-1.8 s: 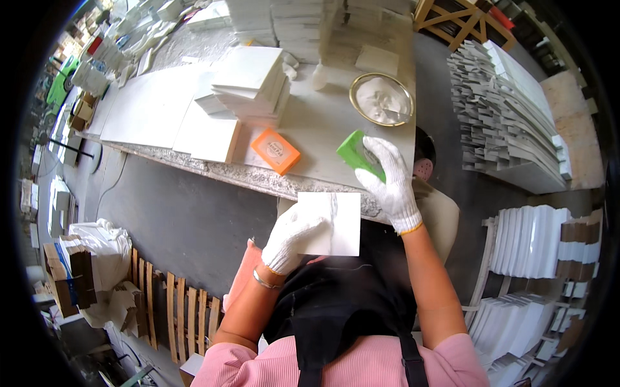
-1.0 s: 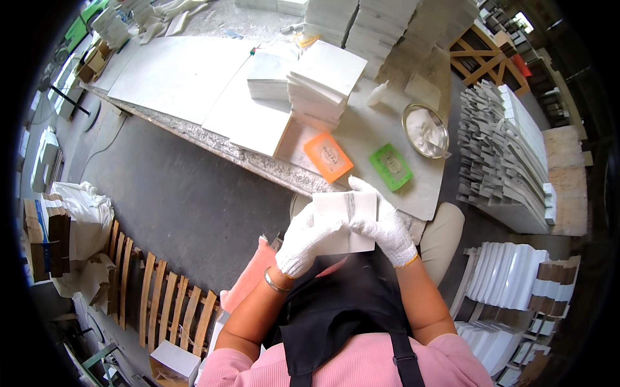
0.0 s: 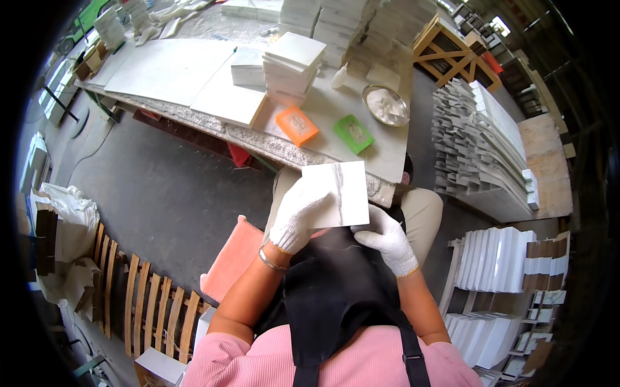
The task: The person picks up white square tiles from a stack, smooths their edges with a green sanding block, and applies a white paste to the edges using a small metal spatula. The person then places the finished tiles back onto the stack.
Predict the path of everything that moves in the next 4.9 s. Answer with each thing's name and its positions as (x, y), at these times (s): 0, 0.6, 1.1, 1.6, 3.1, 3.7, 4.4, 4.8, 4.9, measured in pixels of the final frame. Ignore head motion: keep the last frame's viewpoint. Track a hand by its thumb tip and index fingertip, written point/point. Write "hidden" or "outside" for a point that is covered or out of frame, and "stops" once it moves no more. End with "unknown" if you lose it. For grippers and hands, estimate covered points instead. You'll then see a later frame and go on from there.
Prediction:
white square tile with grey vein: (335, 194) (349, 207) (347, 201) (338, 189) (293, 149) (417, 93) (387, 74) stops
left hand: (322, 192)/(327, 179) (353, 207)/(350, 192) (345, 189)/(345, 183) (337, 185)/(334, 175) (291, 159)/(293, 145) (311, 160)/(312, 158) (287, 161)/(287, 160) (303, 79)/(279, 38) (302, 78)/(277, 36)
right hand: (361, 230)/(357, 203) (356, 172)/(366, 148) (387, 176)/(373, 166) (374, 214)/(368, 197) (372, 177)/(369, 163) (439, 97)/(431, 92) (405, 76)/(401, 79) (405, 106)/(396, 99) (393, 116)/(383, 109)

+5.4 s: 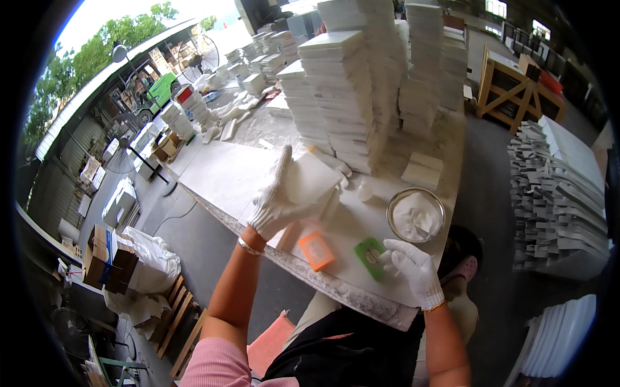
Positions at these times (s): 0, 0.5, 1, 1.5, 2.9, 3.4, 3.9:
plain white square tile: (310, 180) (380, 272) (380, 280) (388, 301) (389, 295) (389, 296) (381, 288)
left hand: (319, 212)/(287, 149) (363, 299)/(356, 240) (364, 284)/(370, 269) (375, 301)/(384, 287) (379, 297)/(387, 284) (376, 296)/(384, 285) (364, 289)/(374, 280)
right hand: (397, 251)/(388, 243) (398, 271)/(383, 258) (398, 281)/(384, 266) (414, 251)/(400, 261) (392, 269)/(395, 257) (411, 262)/(409, 250) (411, 260)/(407, 253)

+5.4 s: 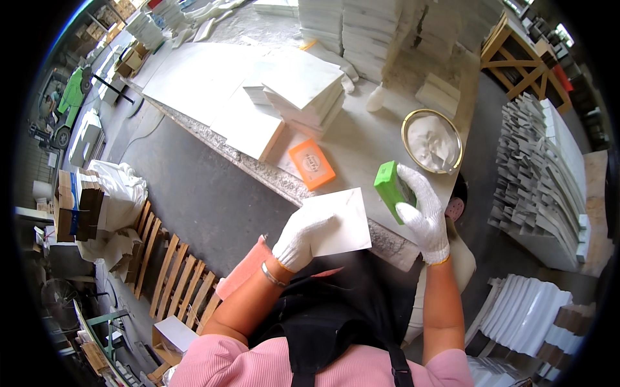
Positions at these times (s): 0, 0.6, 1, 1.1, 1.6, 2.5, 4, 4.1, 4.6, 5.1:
plain white square tile: (337, 222) (331, 226) (321, 225) (338, 243) (317, 221) (342, 244) (352, 259) (354, 260) (351, 247) (356, 254)
green sanding block: (392, 192) (347, 275) (351, 269) (386, 222) (363, 263) (386, 227) (368, 190) stops
left hand: (328, 216)/(335, 203) (328, 225)/(338, 213) (335, 229)/(351, 214) (338, 237)/(352, 222) (326, 230)/(343, 214) (342, 235)/(353, 222) (350, 257)/(359, 240) (353, 258)/(360, 241) (339, 235)/(351, 230) (312, 208)/(354, 222)
right hand: (397, 211)/(398, 173) (352, 281)/(352, 255) (346, 276)/(353, 246) (367, 243)/(381, 210) (349, 277)/(359, 245) (369, 250)/(382, 217) (397, 236)/(390, 217) (389, 248)/(382, 228) (396, 270)/(381, 256) (380, 264)/(369, 259)

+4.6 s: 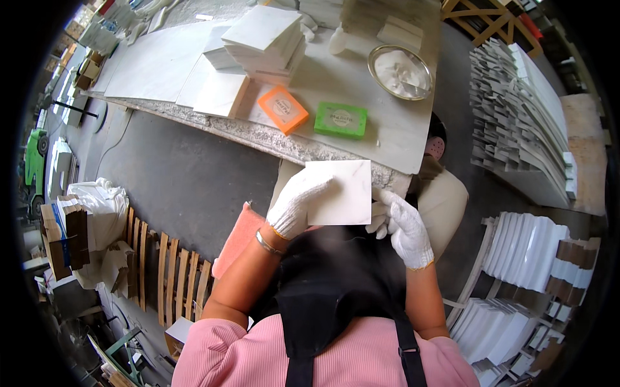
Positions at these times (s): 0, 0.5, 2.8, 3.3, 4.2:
plain white square tile: (338, 193) (344, 195) (216, 93) stops
plain white square tile: (262, 27) (262, 27) (305, 96) (350, 168) (365, 85)
left hand: (323, 176)/(335, 172) (290, 155)/(337, 165) (314, 137)/(270, 59) (345, 188)/(318, 136) (352, 93)/(356, 86)
right hand: (390, 205)/(371, 194) (372, 200)/(359, 199) (394, 159)/(377, 153) (376, 182)/(367, 158) (426, 92)/(435, 88)

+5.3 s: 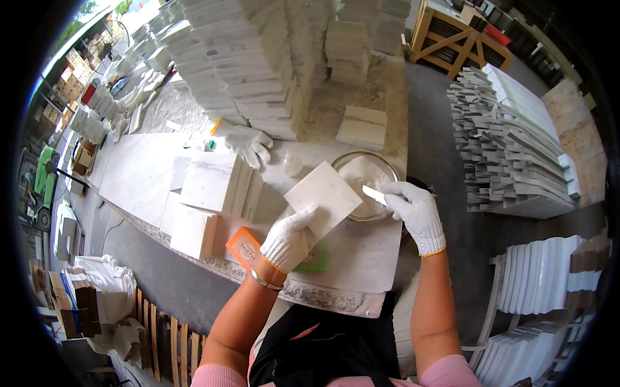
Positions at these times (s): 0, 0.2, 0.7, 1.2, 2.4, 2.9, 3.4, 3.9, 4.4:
plain white square tile: (323, 199) (324, 199) (326, 200) (328, 203) (330, 206) (334, 207) (337, 209) (331, 208) (330, 208)
small translucent squeeze bottle: (293, 164) (293, 164) (293, 164) (293, 164) (293, 164) (293, 164) (296, 153) (404, 203) (397, 211)
left hand: (312, 207)/(318, 196) (311, 207)/(319, 197) (313, 206)/(322, 197) (315, 209)/(324, 196) (318, 212)/(325, 197) (326, 215)/(333, 196) (330, 217)/(339, 197) (322, 215)/(329, 197) (319, 216)/(326, 196)
right hand: (391, 196)/(386, 190) (396, 195)/(391, 188) (395, 202)/(390, 194) (394, 201)/(391, 189) (391, 195)/(390, 188) (343, 162)/(339, 135) (310, 168)/(305, 154) (411, 214)/(403, 195) (402, 221)/(396, 206)

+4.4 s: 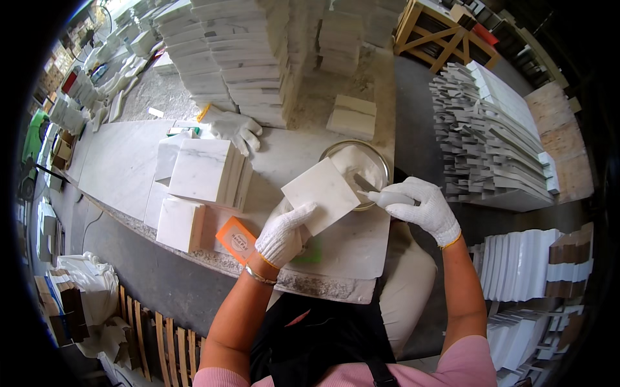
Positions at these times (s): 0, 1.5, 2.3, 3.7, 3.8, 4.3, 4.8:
small translucent squeeze bottle: (389, 199) (386, 196) (384, 191) (316, 137) (292, 135) (274, 149) (272, 149)
right hand: (392, 210)/(386, 195) (392, 207)/(384, 194) (389, 202)/(380, 188) (322, 149)/(315, 133) (303, 146)/(294, 132) (280, 155)/(272, 150) (355, 136)/(352, 121)

